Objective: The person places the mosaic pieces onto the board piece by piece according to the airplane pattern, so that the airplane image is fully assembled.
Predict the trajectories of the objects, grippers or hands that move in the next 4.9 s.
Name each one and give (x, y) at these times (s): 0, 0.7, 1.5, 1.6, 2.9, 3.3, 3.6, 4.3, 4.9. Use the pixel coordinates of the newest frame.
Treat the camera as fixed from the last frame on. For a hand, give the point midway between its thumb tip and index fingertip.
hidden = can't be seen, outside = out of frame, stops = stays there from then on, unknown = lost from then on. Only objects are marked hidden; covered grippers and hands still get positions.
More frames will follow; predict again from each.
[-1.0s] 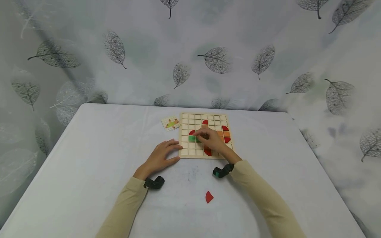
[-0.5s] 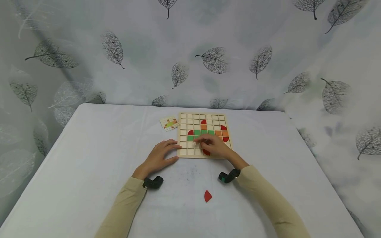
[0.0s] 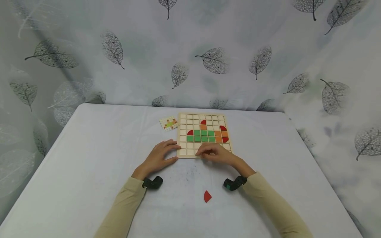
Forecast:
red quarter-circle mosaic piece: (207, 196) (207, 196) (208, 197) (207, 196) (198, 170) (194, 158) (190, 149) (185, 138) hidden
right hand: (202, 156) (209, 191) (209, 198) (208, 197) (200, 172) (197, 159) (193, 150) (187, 138) unknown

